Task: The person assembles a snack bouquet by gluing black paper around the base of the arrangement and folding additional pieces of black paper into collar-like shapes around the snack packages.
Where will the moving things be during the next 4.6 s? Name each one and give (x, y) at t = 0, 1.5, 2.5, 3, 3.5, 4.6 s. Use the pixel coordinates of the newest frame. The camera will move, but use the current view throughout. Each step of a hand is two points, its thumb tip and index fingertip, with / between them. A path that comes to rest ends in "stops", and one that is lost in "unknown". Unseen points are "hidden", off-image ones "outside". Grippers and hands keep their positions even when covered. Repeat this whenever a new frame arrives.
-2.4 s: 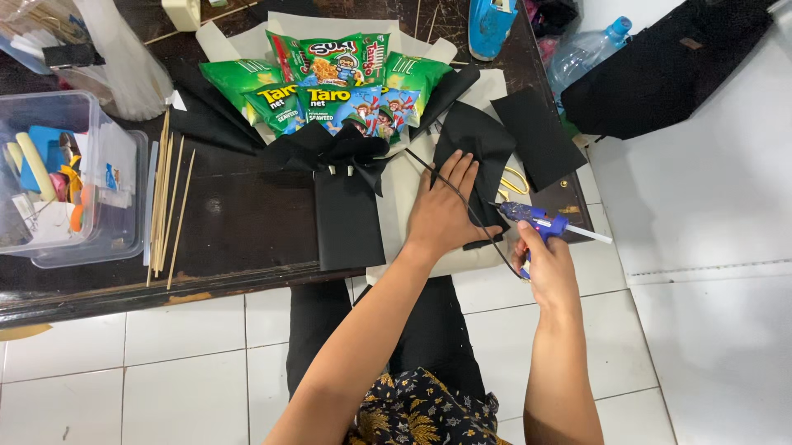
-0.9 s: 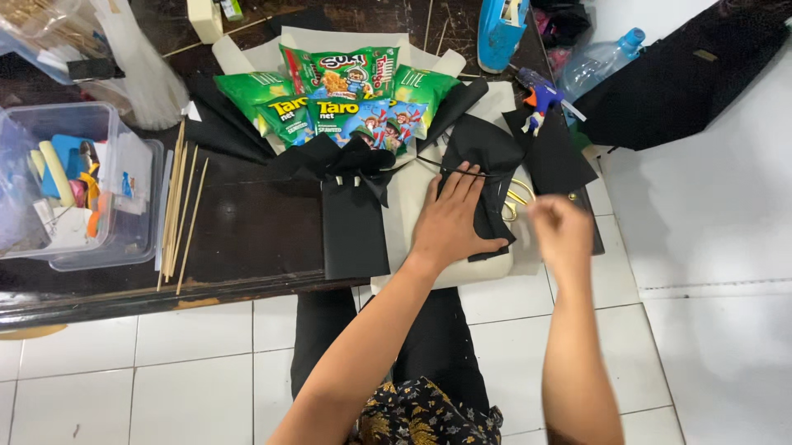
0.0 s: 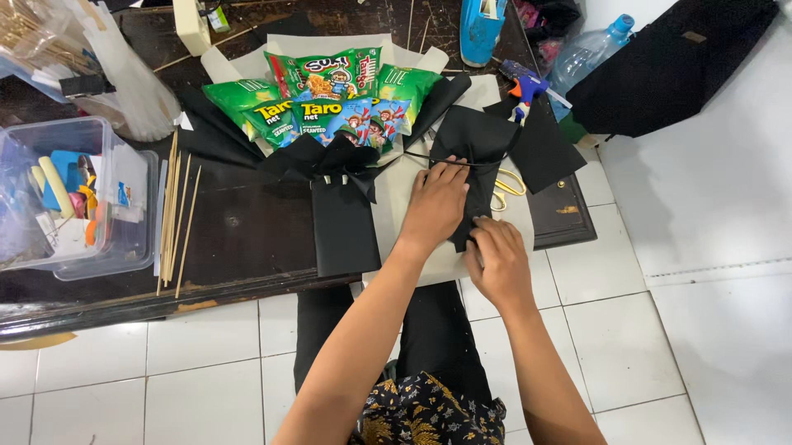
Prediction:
snack bouquet: (334, 131) (325, 140) (315, 169) (318, 180) stops
folded black paper piece: (470, 192) (456, 197) (416, 198) (441, 200) (433, 224) (426, 222)
left hand: (467, 184)/(468, 167) (388, 225)/(337, 199) (348, 261)/(303, 237) (358, 271)/(341, 269) (400, 235)/(410, 239) (431, 230)/(441, 233)
right hand: (468, 241)/(471, 236) (479, 227)/(489, 229) (423, 226)/(431, 216) (439, 234)/(450, 225) (436, 265)/(463, 234) (440, 282)/(424, 273)

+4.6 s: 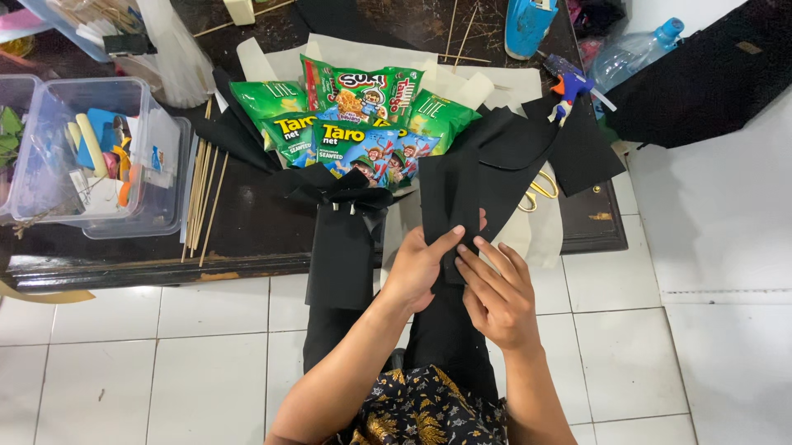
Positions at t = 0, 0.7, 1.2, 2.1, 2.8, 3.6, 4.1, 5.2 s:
blue hot glue gun: (573, 83) (573, 83) (573, 83) (573, 83) (573, 83) outside outside (456, 1)
folded black paper piece: (464, 210) (503, 216) (491, 231) (487, 245) (492, 191) (482, 185) (482, 185) (507, 175)
left hand: (464, 219)/(473, 224) (473, 264)/(477, 262) (473, 273)/(469, 266) (459, 279)/(458, 286) (383, 245)/(299, 200) (378, 243)/(300, 206) (380, 249)/(304, 205) (302, 195)/(272, 178)
right hand: (467, 273)/(452, 262) (507, 219)/(513, 218) (482, 228)/(486, 230) (612, 222)/(545, 187) (481, 199)/(503, 195) (596, 30)/(606, 47) (474, 20)/(495, 26) (532, 180)/(532, 177)

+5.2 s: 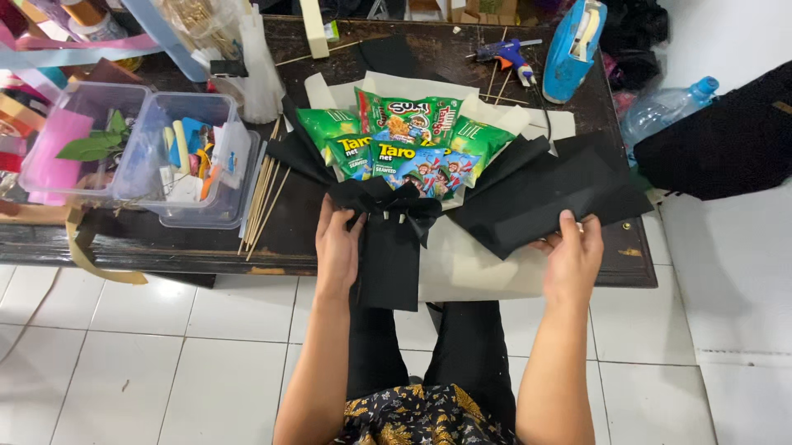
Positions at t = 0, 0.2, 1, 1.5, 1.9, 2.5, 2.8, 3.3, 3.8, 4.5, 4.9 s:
snack bouquet: (398, 171) (404, 169) (405, 170) (409, 166) (408, 168) (421, 202) (420, 203) (432, 203) (476, 187) (483, 170) (401, 147)
folded black paper piece: (544, 201) (562, 197) (511, 205) (507, 208) (509, 206) (525, 208) (523, 206) (542, 204) (609, 184) (585, 135) (299, 184)
left hand: (356, 204)/(329, 189) (370, 213)/(343, 186) (393, 224)/(337, 178) (413, 225)/(328, 157) (403, 210)/(321, 170) (423, 257)/(344, 213) (416, 265)/(344, 223) (423, 267)/(352, 219) (462, 259)/(390, 194) (441, 236)/(427, 205) (364, 227)/(355, 209)
right hand: (566, 211)/(567, 208) (558, 210)/(560, 207) (510, 225)/(519, 216) (489, 230)/(503, 223) (499, 240)/(508, 231) (536, 225)/(511, 206) (528, 225)/(506, 208) (489, 223)/(496, 210) (541, 209)/(525, 194) (505, 193)/(514, 175) (359, 192)/(352, 178)

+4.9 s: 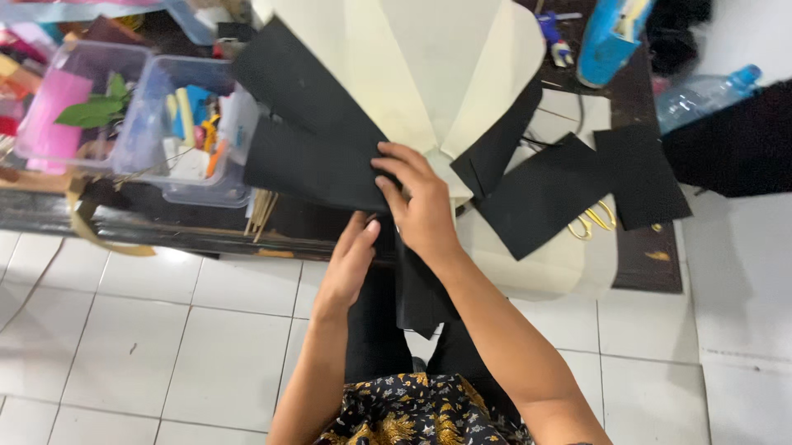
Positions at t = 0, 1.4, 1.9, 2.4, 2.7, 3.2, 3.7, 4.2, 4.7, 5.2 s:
folded black paper piece: (316, 167) (314, 139) (318, 136) (320, 132) (318, 128) (322, 129) stops
left hand: (382, 216)/(372, 194) (361, 163)/(279, 155) (360, 168)/(342, 138) (354, 169)/(322, 138) (364, 170)/(327, 138) (382, 174)/(324, 139) (367, 169)/(330, 137) (373, 169)/(331, 137) (367, 167)/(331, 136) (372, 170)/(328, 137)
right hand: (379, 178)/(372, 162) (370, 220)/(374, 185) (381, 218)/(380, 188) stops

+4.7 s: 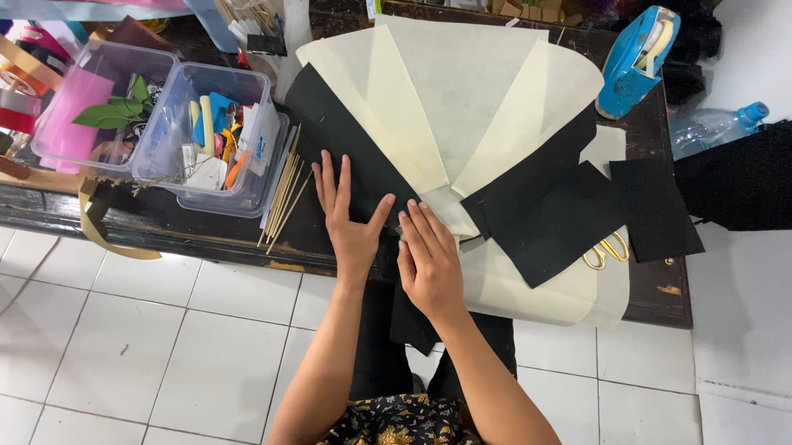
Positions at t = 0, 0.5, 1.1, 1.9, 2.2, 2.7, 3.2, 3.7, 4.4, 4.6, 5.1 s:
snack bouquet: (447, 167) (448, 168) (449, 166) (459, 164) (502, 130) (496, 143) stops
folded black paper piece: (345, 148) (346, 149) (346, 147) (351, 152) (384, 119) (386, 128) stops
left hand: (382, 187)/(350, 157) (388, 192)/(347, 158) (394, 192)/(345, 155) (403, 191)/(353, 154) (442, 160)/(391, 116) (439, 170)/(398, 132) stops
right hand: (404, 238)/(404, 211) (401, 238)/(401, 213) (396, 245)/(401, 217) (413, 289)/(451, 250) (444, 262)/(487, 227) stops

